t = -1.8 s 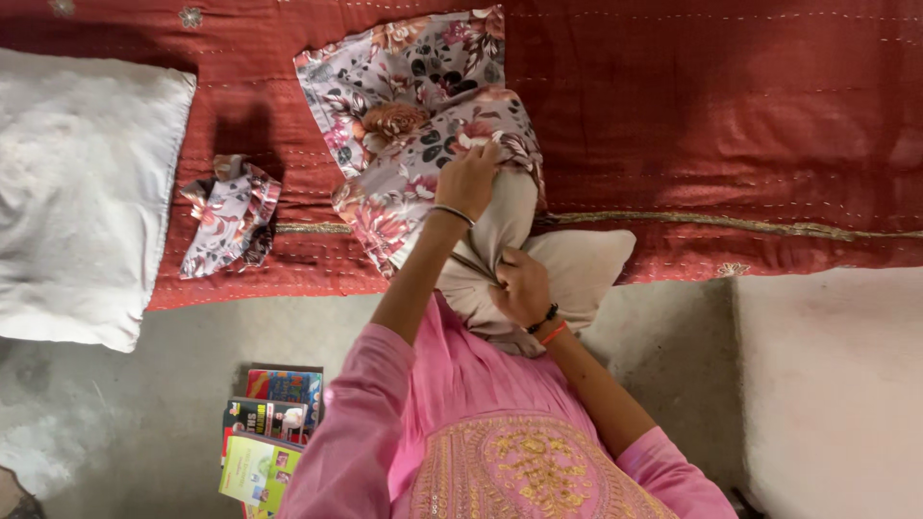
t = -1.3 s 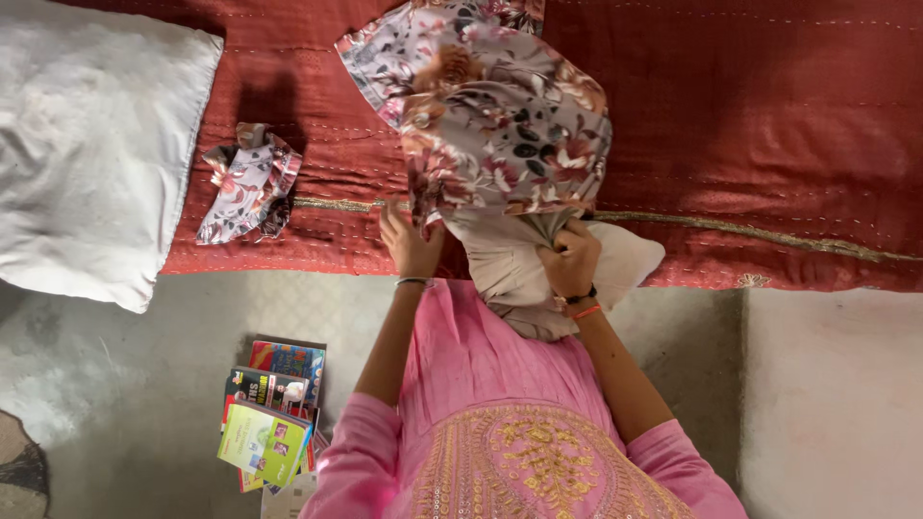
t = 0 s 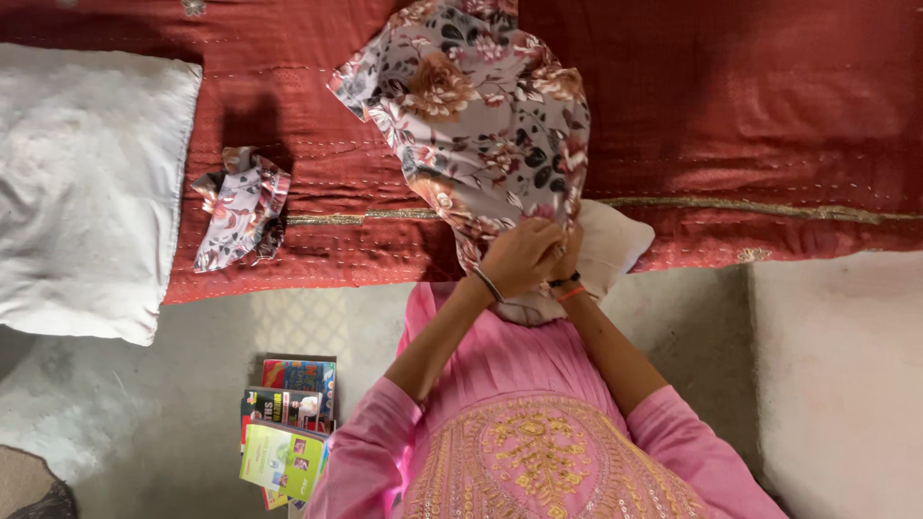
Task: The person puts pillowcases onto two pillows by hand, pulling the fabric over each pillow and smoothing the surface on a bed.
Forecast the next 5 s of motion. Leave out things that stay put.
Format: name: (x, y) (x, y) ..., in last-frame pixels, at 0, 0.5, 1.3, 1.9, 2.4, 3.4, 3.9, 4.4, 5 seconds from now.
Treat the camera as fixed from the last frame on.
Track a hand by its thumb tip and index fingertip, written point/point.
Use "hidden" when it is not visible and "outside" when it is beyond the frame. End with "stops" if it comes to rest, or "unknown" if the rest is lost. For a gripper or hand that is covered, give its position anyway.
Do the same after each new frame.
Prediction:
floral pillowcase: (476, 127) (481, 113) (582, 65) (547, 47) (537, 58) (525, 78) (529, 92) (484, 103) (466, 115)
beige pillow: (584, 252) (571, 253) (594, 262) (589, 241) (614, 213) (526, 225) (543, 239) (570, 207) (559, 220)
left hand: (558, 250)/(557, 244) (477, 255)/(457, 248) (615, 187)/(620, 133) (551, 170)/(548, 161) (595, 174)/(557, 114) (479, 237)/(457, 225) (481, 237)/(469, 244) (465, 302)/(458, 310) (528, 272)/(521, 239)
right hand: (553, 224)/(545, 218) (509, 232)/(548, 187) (564, 228)/(579, 209) (563, 230)/(574, 218) (566, 222)/(573, 215) (562, 164)/(568, 167) (544, 178)/(550, 184) (519, 191)/(523, 182) (585, 199)/(615, 187)

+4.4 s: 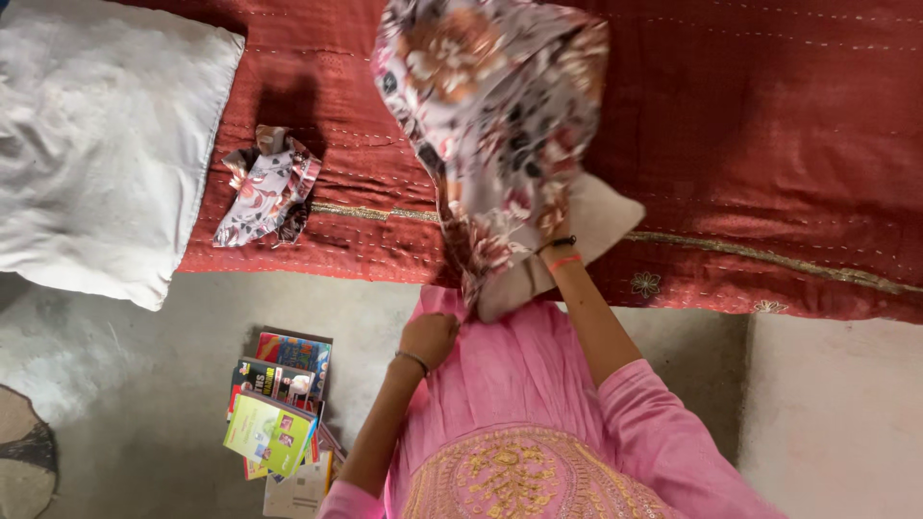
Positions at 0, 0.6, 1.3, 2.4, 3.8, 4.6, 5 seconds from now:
floral pillowcase: (498, 123) (478, 134) (460, 117) (477, 152) (465, 150) (453, 149) (459, 137)
beige pillow: (577, 231) (565, 246) (459, 258) (512, 288) (524, 283) (501, 300) (496, 288)
left hand: (465, 322)/(457, 329) (530, 299)/(525, 266) (460, 304)/(439, 267) (512, 332)/(510, 327) (476, 281)/(477, 277) (560, 246)/(547, 247) (510, 248)/(506, 250)
right hand: (527, 210)/(532, 202) (593, 224)/(624, 213) (540, 200)/(547, 177) (524, 294)/(527, 268) (556, 277)/(562, 258) (522, 263)/(533, 249) (505, 245)/(514, 230)

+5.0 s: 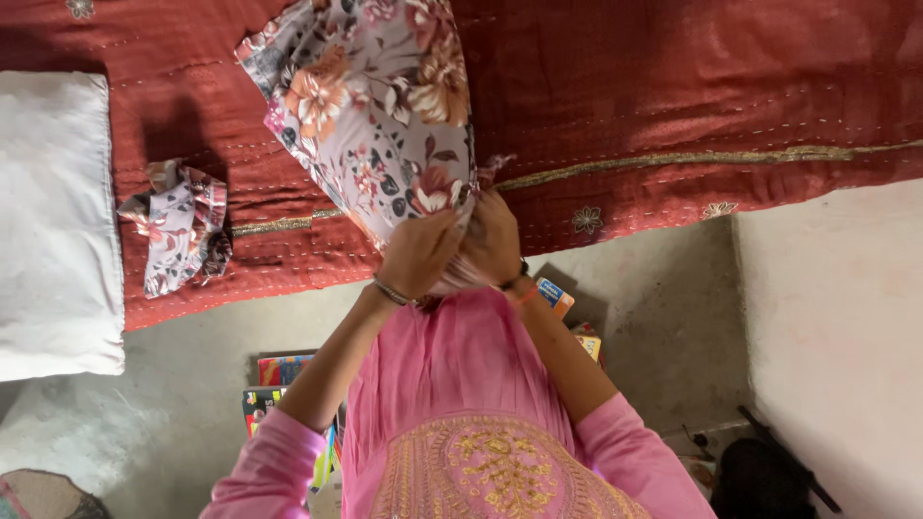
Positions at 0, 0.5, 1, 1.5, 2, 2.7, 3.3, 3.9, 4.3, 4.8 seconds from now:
floral pillowcase: (382, 115) (379, 123) (358, 129) (444, 126) (445, 118) (411, 149) (366, 148) (364, 144) (369, 148) (445, 135)
beige pillow: (459, 267) (476, 254) (517, 225) (547, 204) (552, 187) (522, 217) (493, 247) (486, 245) hidden hidden
left hand: (458, 225)/(456, 227) (443, 239)/(438, 237) (447, 243)/(414, 218) (464, 258)/(441, 228) (461, 241)/(457, 251) (393, 322)/(385, 324) (498, 219)/(484, 189) (489, 189)/(489, 177) (533, 237)/(536, 228) (480, 263)/(474, 252)
right hand: (459, 220)/(466, 203) (494, 193)/(501, 165) (458, 237)/(457, 245) (606, 207)/(606, 200) (520, 211)/(518, 212) (511, 274)/(512, 267) (509, 227)/(513, 208) (495, 235)/(510, 217) (465, 248)/(472, 222) (560, 205)/(558, 199)

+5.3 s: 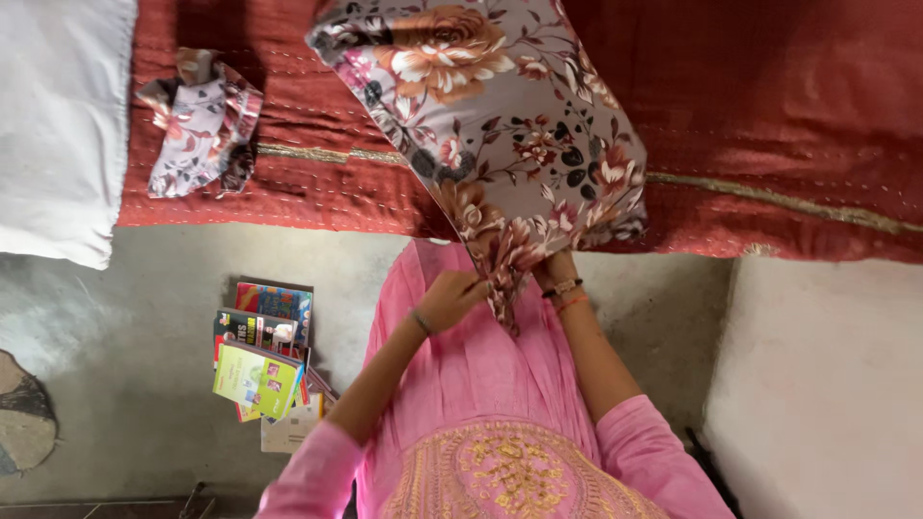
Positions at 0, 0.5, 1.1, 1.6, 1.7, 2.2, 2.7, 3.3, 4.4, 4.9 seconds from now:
floral pillowcase: (498, 130) (557, 157) (512, 118) (524, 125) (524, 127) (543, 147) (532, 129) (706, 81) (495, 82) (515, 93)
left hand: (484, 289)/(475, 296) (681, 355)/(665, 343) (425, 215)/(389, 180) (385, 220)/(375, 220) (386, 220)/(376, 220) (422, 230)/(419, 230) (423, 255)/(420, 252) (425, 94)/(446, 102) (614, 224)/(639, 203) (470, 169)/(457, 169)
right hand: (533, 249)/(532, 236) (531, 268)/(526, 256) (548, 283)/(543, 288) (591, 202)/(580, 196) (590, 202)/(570, 201) (686, 151)/(671, 174) (631, 233)/(620, 238) (866, 84)/(831, 122) (517, 284)/(522, 286) (585, 179)/(582, 159)

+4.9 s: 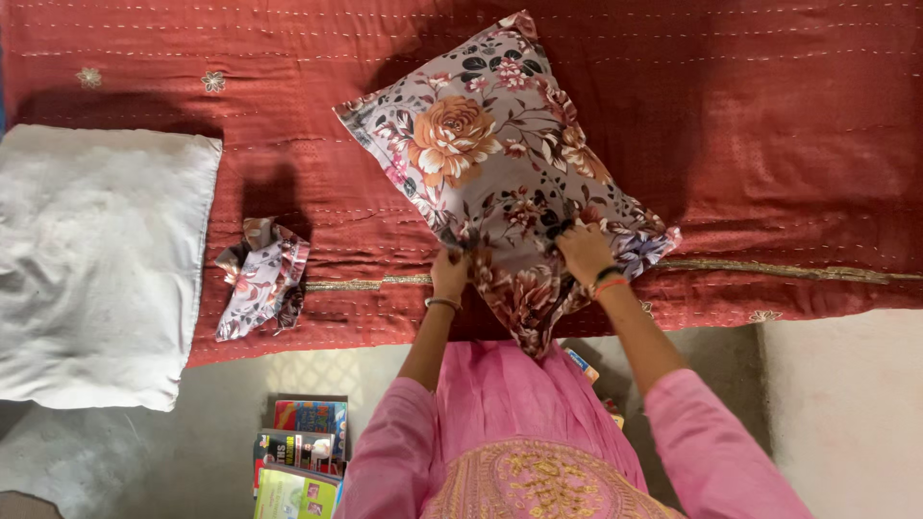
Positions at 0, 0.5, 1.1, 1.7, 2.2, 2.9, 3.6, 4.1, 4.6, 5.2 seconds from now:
floral pillowcase: (498, 180) (469, 201) (467, 198) (455, 210) (453, 215) (451, 202) (567, 206) (648, 244) stops
floral pillowcase: (263, 280) (263, 280) (263, 280) (263, 280) (263, 280) (263, 280) (263, 280) (263, 280) (263, 280) (332, 310)
left hand: (470, 248)/(458, 249) (415, 303)/(407, 301) (435, 290)/(437, 279) (405, 333)/(396, 335) (396, 325)/(354, 305) (445, 263)/(376, 259) (516, 255)/(493, 227) (516, 353)/(514, 312) (436, 361)/(412, 331) (306, 371)/(308, 355)
right hand: (572, 241)/(566, 225) (531, 330)/(528, 328) (569, 247)/(567, 235) (557, 299)/(571, 306) (569, 275)/(574, 251) (511, 234)/(545, 202) (641, 233)/(667, 234) (529, 356)/(531, 314) (438, 358)/(417, 336) (357, 385)/(338, 358)

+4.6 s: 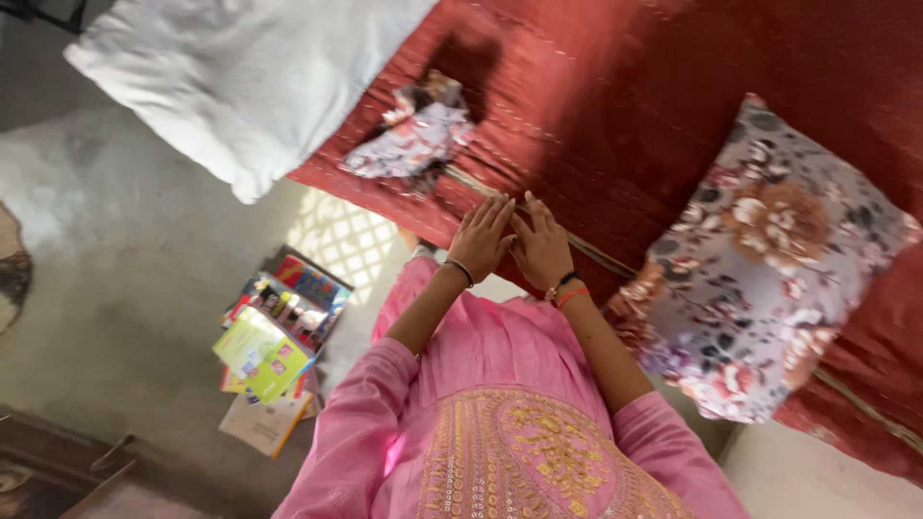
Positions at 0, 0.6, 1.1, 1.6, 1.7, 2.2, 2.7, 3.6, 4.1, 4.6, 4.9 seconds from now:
floral pillowcase: (415, 134) (440, 137) (452, 99) (550, 133) (551, 140) (556, 120) (577, 122) (617, 5) (609, 31) (570, 87) (580, 71)
left hand: (513, 242)/(510, 203) (385, 185)/(395, 173) (490, 131)/(477, 126) (502, 96)/(507, 95) (523, 102)/(519, 100) (532, 89)/(526, 89) outside (570, 144)/(571, 133) (450, 79)/(443, 65) (412, 160)/(405, 140) (456, 240)/(472, 191)
right hand: (516, 241)/(513, 210) (432, 218)/(431, 185) (494, 144)/(516, 117) (652, 114)/(634, 117) (638, 119)/(623, 122) (642, 137)/(629, 131) (782, 197)/(762, 195) (571, 136)/(571, 124) (646, 186)/(658, 175) (587, 260)/(601, 240) (489, 245)/(479, 238)

